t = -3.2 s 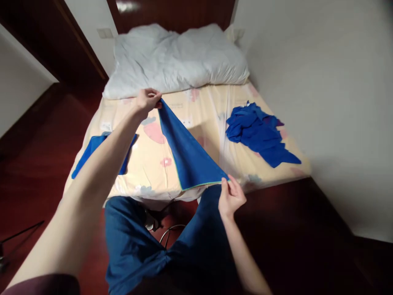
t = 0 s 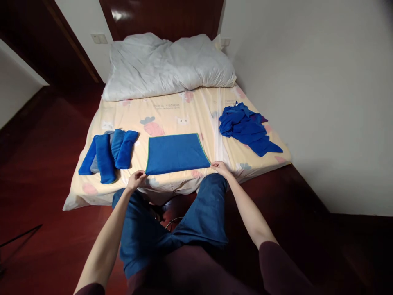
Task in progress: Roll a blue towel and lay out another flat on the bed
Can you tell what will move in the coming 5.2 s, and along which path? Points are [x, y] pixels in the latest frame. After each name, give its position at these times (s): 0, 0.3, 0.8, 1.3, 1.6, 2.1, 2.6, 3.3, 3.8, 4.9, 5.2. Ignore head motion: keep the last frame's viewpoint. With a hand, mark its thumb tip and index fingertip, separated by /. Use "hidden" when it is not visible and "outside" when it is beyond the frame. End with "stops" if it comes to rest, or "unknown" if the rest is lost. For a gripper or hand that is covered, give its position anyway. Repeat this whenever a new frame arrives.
left hand: [148, 174]/[145, 175] [150, 171]/[148, 172] [151, 141]/[149, 144] [151, 138]/[150, 139] [151, 138]/[150, 139] [153, 136]/[151, 138] [152, 132]/[151, 134] [174, 142]/[173, 136] [162, 138]/[157, 133] [162, 156]/[159, 149] [171, 154]/[167, 145]
right hand: [208, 166]/[211, 166] [206, 163]/[208, 164] [196, 137]/[198, 140] [198, 133]/[199, 137] [199, 133]/[200, 136] [197, 134]/[197, 135] [198, 129]/[198, 132] [173, 142]/[174, 136] [191, 137]/[193, 130] [196, 151]/[197, 143] [187, 151]/[190, 143]

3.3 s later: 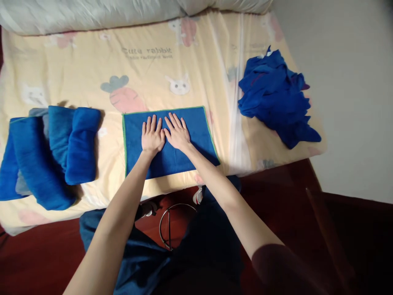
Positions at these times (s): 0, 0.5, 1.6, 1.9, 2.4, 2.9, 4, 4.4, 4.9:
blue towel with green trim: [168, 142] [168, 142] [168, 142] [168, 142] [168, 142] [168, 142] [169, 146] [169, 152] [170, 152]
left hand: [165, 130]/[162, 118] [142, 122]/[133, 112] [147, 158]/[139, 143] [160, 154]/[153, 139] [175, 164]/[172, 149] [149, 174]/[140, 160] [130, 181]/[132, 170] [127, 188]/[130, 176] [130, 188]/[132, 175]
right hand: [163, 130]/[164, 117] [192, 119]/[195, 106] [200, 145]/[202, 131] [187, 147]/[192, 132] [173, 162]/[175, 146] [203, 162]/[207, 147] [217, 164]/[208, 157] [217, 167]/[210, 162] [217, 167]/[211, 165]

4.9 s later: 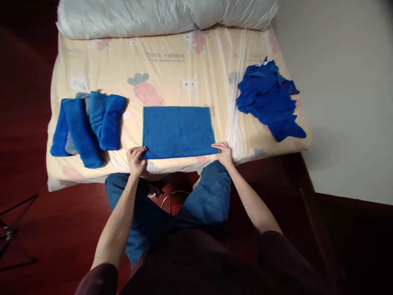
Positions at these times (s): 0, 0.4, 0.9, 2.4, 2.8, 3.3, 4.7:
blue towel with green trim: [178, 132] [178, 133] [179, 131] [179, 131] [179, 131] [178, 133] [180, 146]
left hand: [144, 159]/[147, 149] [142, 156]/[144, 150] [141, 150]/[141, 155] [143, 147]/[141, 152] [144, 148]/[141, 148] [152, 157]/[155, 146] [144, 165]/[147, 157]
right hand: [215, 149]/[210, 147] [216, 149]/[212, 146] [217, 142]/[218, 148] [215, 141]/[215, 144] [215, 141]/[216, 140] [210, 153]/[204, 147] [217, 158]/[211, 150]

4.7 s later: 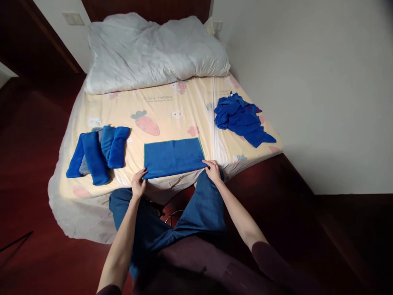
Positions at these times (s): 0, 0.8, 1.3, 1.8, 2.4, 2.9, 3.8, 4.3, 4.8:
left hand: [145, 177]/[148, 170] [143, 174]/[145, 172] [143, 172]/[141, 170] [142, 172]/[141, 169] [143, 171]/[140, 168] [145, 173]/[145, 167] [149, 173]/[149, 165] [147, 174]/[149, 168] [146, 173]/[147, 168]

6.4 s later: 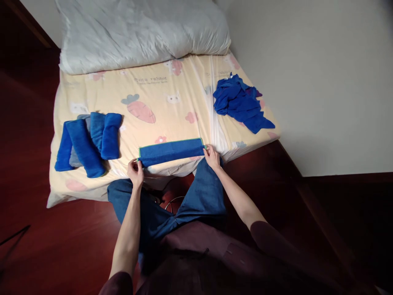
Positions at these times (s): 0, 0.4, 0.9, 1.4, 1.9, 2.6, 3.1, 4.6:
left hand: [139, 162]/[136, 159] [141, 162]/[140, 159] [142, 162]/[145, 160] [145, 166]/[145, 159] [141, 163]/[140, 161] [137, 162]/[137, 161] [138, 161]/[136, 160] [161, 158]/[159, 149]
right hand: [204, 149]/[205, 145] [204, 150]/[201, 147] [205, 151]/[199, 148] [204, 155]/[199, 147] [204, 153]/[201, 148] [204, 150]/[203, 147] [204, 149]/[203, 147] [193, 157]/[189, 147]

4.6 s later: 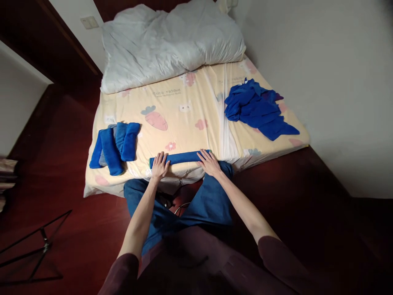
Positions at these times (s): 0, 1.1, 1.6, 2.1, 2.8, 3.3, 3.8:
blue towel with green trim: [181, 157] [180, 159] [177, 154] [136, 139] [104, 146] [104, 144] [100, 142]
left hand: [170, 162]/[168, 153] [156, 160]/[154, 163] [154, 148]/[151, 153] [108, 131]/[110, 125] [72, 141]/[73, 133] [77, 138]/[78, 132] [74, 130]/[65, 121]
right hand: [200, 162]/[197, 152] [203, 159]/[202, 154] [203, 160]/[200, 155] [162, 159]/[159, 155] [127, 168]/[127, 164] [118, 166]/[123, 159] [118, 165]/[121, 149]

